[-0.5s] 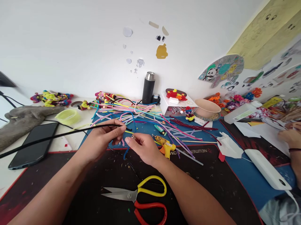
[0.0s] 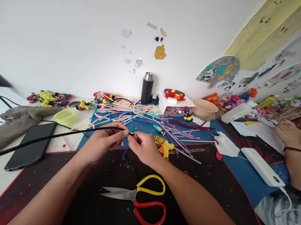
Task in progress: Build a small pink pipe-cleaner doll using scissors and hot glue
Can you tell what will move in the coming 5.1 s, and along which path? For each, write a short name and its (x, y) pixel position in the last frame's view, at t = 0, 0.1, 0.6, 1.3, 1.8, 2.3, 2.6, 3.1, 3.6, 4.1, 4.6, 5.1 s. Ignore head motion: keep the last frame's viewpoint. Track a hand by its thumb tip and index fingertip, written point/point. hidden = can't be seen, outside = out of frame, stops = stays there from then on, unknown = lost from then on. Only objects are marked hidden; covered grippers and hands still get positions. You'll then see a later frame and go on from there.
pink lighter: (136, 137) (136, 137) (136, 138) (130, 139) (133, 135) (135, 139) stops
right hand: (127, 137)/(137, 145) (127, 137)/(137, 145) (129, 138)/(137, 146) (119, 142)/(129, 147) (125, 135)/(128, 145) (125, 138)/(137, 148) (128, 139)/(137, 147) (129, 139)/(137, 146) (128, 137)/(138, 145) (127, 136)/(138, 146) (130, 136)/(138, 145) (124, 138)/(136, 147)

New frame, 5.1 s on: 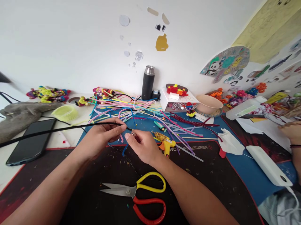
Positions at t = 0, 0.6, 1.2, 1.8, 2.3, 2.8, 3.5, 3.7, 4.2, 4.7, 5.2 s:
black pipe cleaner: (68, 128) (68, 128) (69, 128) (68, 131) (68, 132) (66, 142) (61, 135) (62, 133) (63, 124) (69, 117) (88, 107)
pink lighter: (135, 134) (136, 133) (135, 133) (135, 135) (133, 136) (130, 139) (141, 126) stops
left hand: (130, 127)/(124, 128) (130, 128)/(124, 128) (130, 128)/(124, 127) (130, 127)/(125, 129) (132, 128)/(126, 129) (129, 123)/(123, 125) (126, 122)/(120, 123) (128, 123)/(121, 124) (127, 125)/(119, 127) (127, 126)/(119, 129) (127, 122)/(122, 126)
right hand: (123, 135)/(135, 145) (128, 133)/(137, 142) (128, 134)/(137, 143) (126, 134)/(136, 143) (124, 136)/(134, 144) (117, 142)/(130, 146) (132, 124)/(137, 132) (133, 124)/(138, 132) (132, 125)/(136, 131) (130, 128)/(130, 129) (131, 127)/(133, 130)

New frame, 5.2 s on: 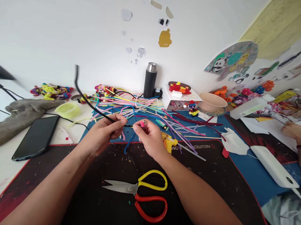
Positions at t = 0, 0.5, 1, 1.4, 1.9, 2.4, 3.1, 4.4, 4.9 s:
black pipe cleaner: (89, 104) (89, 107) (94, 107) (99, 109) (102, 110) (103, 111) (104, 111) (105, 110) (108, 115)
left hand: (129, 120)/(124, 123) (131, 120)/(121, 130) (131, 121)/(119, 131) (131, 123)/(124, 127) (130, 119)/(120, 128) (132, 121)/(123, 127) (132, 120)/(119, 130) (135, 124)/(127, 128) (140, 127)/(131, 133)

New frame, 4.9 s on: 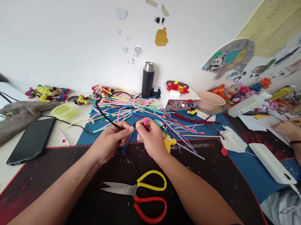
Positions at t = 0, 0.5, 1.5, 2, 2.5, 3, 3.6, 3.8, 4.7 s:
black pipe cleaner: (104, 116) (107, 125) (92, 122) (95, 122) (94, 134) (90, 133) stops
pink lighter: (145, 123) (142, 126) (142, 125) (142, 127) (143, 125) (143, 124) (140, 126) (140, 127) (139, 128)
right hand: (135, 123)/(138, 127) (133, 125)/(135, 130) (132, 124)/(133, 128) (132, 126)/(134, 131) (132, 123)/(136, 129) (132, 122)/(133, 127) (131, 125)/(132, 129) (130, 126)/(132, 130) (130, 128)/(132, 132)

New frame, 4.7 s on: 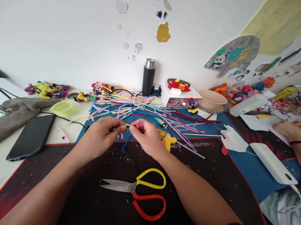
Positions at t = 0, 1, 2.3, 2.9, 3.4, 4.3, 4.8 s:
black pipe cleaner: (87, 128) (95, 128) (128, 125) (110, 142) stops
left hand: (128, 126)/(124, 133) (136, 128)/(131, 135) (132, 126)/(127, 132) (129, 130)/(125, 137) (130, 130)/(124, 134) (130, 129)/(123, 135) (132, 130)/(126, 135)

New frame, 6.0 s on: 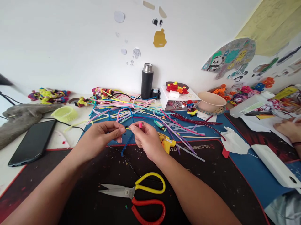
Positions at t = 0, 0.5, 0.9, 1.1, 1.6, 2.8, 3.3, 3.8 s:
pink lighter: (141, 126) (139, 126) (138, 126) (139, 126) (139, 126) (140, 126) (132, 129) (133, 134)
left hand: (131, 130)/(124, 135) (130, 130)/(125, 135) (123, 125)/(119, 130) (120, 126)/(117, 127) (123, 128)/(119, 134) (124, 128)/(120, 133) (123, 126)/(115, 133) (125, 128)/(117, 134)
right hand: (129, 124)/(132, 129) (128, 125)/(130, 130) (128, 125)/(130, 131) (128, 124)/(131, 130) (128, 125)/(132, 130) (128, 124)/(133, 131) (123, 129)/(129, 138) (123, 132)/(135, 143)

